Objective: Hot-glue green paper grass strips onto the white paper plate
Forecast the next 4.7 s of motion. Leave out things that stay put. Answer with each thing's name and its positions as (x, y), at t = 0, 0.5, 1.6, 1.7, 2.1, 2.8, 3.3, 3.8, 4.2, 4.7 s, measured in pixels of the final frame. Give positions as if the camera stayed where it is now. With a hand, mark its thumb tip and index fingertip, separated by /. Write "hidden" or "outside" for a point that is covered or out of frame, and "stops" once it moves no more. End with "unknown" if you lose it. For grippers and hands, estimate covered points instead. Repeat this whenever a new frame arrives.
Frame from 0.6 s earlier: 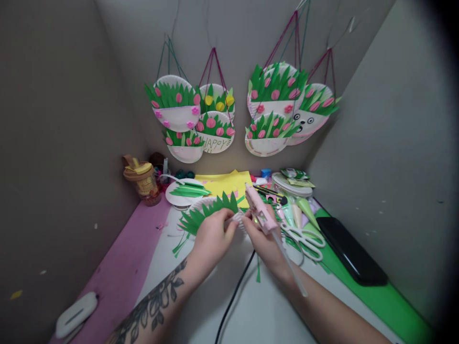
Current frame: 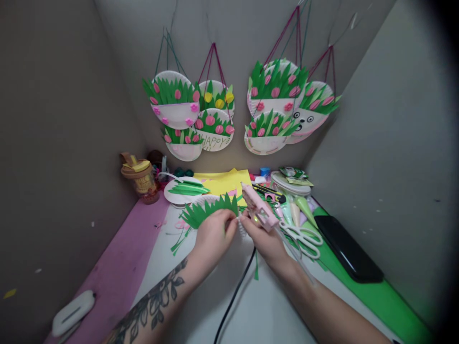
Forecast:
white paper plate with green grass: (212, 224) (218, 229) (214, 231) (214, 232) (214, 229) (246, 195) (231, 197) (241, 204) (241, 210) (245, 214)
pink hot glue gun: (260, 209) (261, 208) (259, 211) (260, 210) (259, 212) (308, 191) (318, 197) (246, 221) (239, 234) (236, 241)
left hand: (235, 221)/(237, 226) (238, 224)/(239, 228) (234, 233)/(228, 241) (234, 233)/(228, 242) (233, 231)/(227, 239) (210, 201)/(208, 202) (210, 202)/(209, 207) (215, 208)/(214, 217) (213, 211)/(220, 211) (215, 214)/(221, 218)

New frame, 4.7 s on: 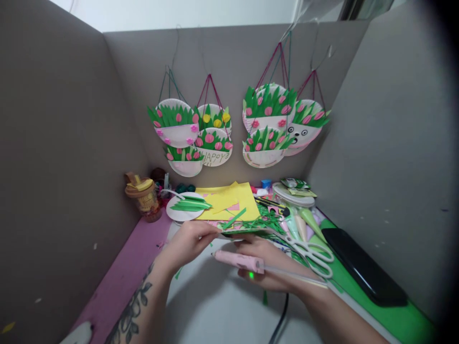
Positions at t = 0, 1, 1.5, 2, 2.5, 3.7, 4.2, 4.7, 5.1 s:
white paper plate with green grass: (247, 231) (245, 240) (245, 240) (218, 196) (235, 211) (231, 275) stops
pink hot glue gun: (240, 261) (232, 276) (230, 278) (262, 245) (293, 213) (279, 249) (278, 250) stops
left hand: (217, 233)/(223, 236) (216, 240)/(214, 253) (213, 239)/(212, 249) (186, 208)/(187, 212) (205, 217)/(202, 225) (205, 295)/(204, 308) (188, 234)/(187, 240) (187, 212)/(188, 209) (186, 212)/(187, 209)
right hand: (242, 268)/(231, 268) (238, 287)/(232, 278) (232, 285)/(225, 278) unknown

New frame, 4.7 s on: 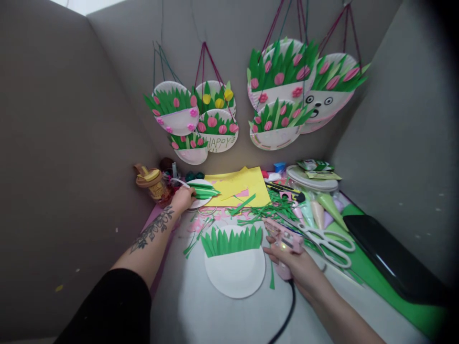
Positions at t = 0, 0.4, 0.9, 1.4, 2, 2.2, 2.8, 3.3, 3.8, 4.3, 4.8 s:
pink hot glue gun: (285, 239) (285, 238) (285, 238) (284, 237) (291, 238) (289, 239) (287, 249) (262, 283) (263, 286) (263, 288) (262, 293)
green paper grass strip: hidden hidden hidden (200, 190) (199, 222) (201, 228) (205, 245) (215, 249) (220, 271) (219, 271) (216, 268)
left hand: (195, 198)/(196, 195) (194, 199)/(195, 196) (194, 196)/(195, 192) (191, 193)/(194, 188) (207, 229)/(207, 232) (206, 239)/(206, 234) (210, 245)/(208, 244) (219, 250)/(217, 248) (223, 259)/(221, 259) (222, 261)/(221, 260) (219, 259)/(218, 255)
right hand: (270, 244)/(269, 237) (269, 244)/(268, 238) (269, 245)/(267, 237) (268, 245)/(267, 240) (270, 244)/(275, 237) (269, 246)/(274, 238) (268, 254)/(270, 249) (248, 301)/(244, 287) (251, 301)/(257, 303) (253, 303)/(257, 304) (253, 306)/(258, 310)

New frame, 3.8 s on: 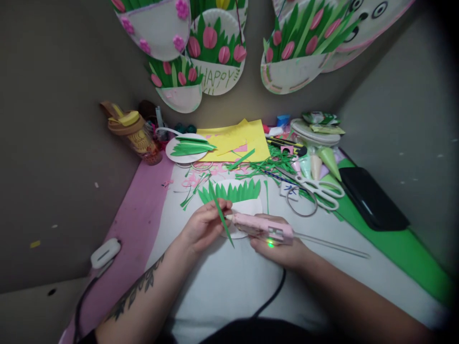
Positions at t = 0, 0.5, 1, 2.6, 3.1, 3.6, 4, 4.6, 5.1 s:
pink hot glue gun: (265, 227) (264, 229) (264, 233) (262, 226) (273, 212) (272, 215) (271, 216) stops
green paper grass strip: (222, 218) (222, 218) (218, 216) (184, 188) (190, 183) (200, 181) (203, 182) (208, 187) (210, 194)
left hand: (226, 208)/(222, 208) (225, 209)/(223, 209) (221, 208)/(219, 204) (185, 183)/(179, 183) (187, 181)/(188, 187) (195, 181)/(195, 186) (200, 181)/(199, 187) (204, 186)/(202, 192) (208, 193)/(204, 199)
right hand: (253, 240)/(257, 241) (254, 241)/(258, 242) (254, 244)/(260, 246) (248, 239)/(237, 222) (256, 221)/(250, 202) unknown

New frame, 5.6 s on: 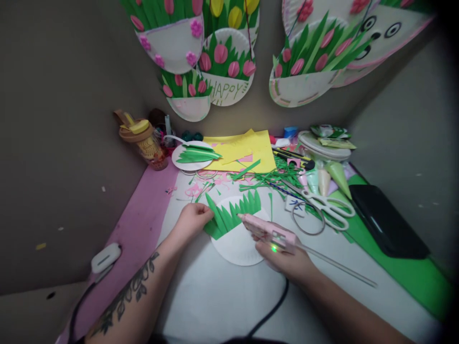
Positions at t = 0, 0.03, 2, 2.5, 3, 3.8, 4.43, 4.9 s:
white paper plate with green grass: (240, 226) (240, 227) (246, 240) (246, 254) (243, 268) (250, 221) (253, 219) (254, 217)
pink hot glue gun: (270, 233) (270, 233) hidden hidden (276, 220) (317, 205) (321, 207) (323, 207)
green paper grass strip: (217, 213) (217, 213) (221, 244) (227, 258) (220, 267) (224, 221) (223, 217) (222, 214)
left hand: (213, 214)/(209, 221) (213, 215)/(209, 222) (207, 231)/(208, 230) (212, 248)/(210, 248) (209, 251)/(205, 242) (213, 203)/(211, 199) (214, 203)/(213, 198) (217, 206)/(213, 198)

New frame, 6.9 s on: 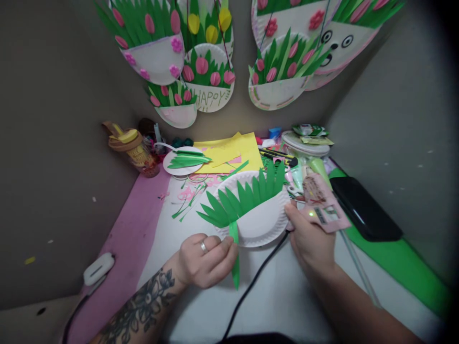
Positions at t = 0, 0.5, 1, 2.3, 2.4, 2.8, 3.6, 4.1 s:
white paper plate with green grass: (251, 208) (248, 210) (249, 210) (244, 216) (244, 216) (244, 215) (243, 218) (240, 220)
pink hot glue gun: (321, 204) (319, 204) (320, 205) (308, 205) (307, 205) (305, 201) (300, 203) (297, 203)
green paper grass strip: (235, 253) (213, 219) (212, 214) (210, 211) (210, 211) (211, 208) (211, 212) (210, 212)
left hand: (232, 253)/(237, 250) (214, 217)/(216, 217) (214, 216)/(215, 218) (205, 205)/(201, 211) (204, 204)/(197, 209) (206, 205)/(200, 196) (207, 208)/(202, 209) (205, 205)/(196, 200)
right hand: (287, 204)/(293, 198) (285, 207)/(291, 198) (285, 207)/(290, 199) (276, 210)/(283, 201) (276, 210)/(283, 201) (277, 206)/(283, 197) (272, 210)/(277, 201) (270, 210)/(276, 203)

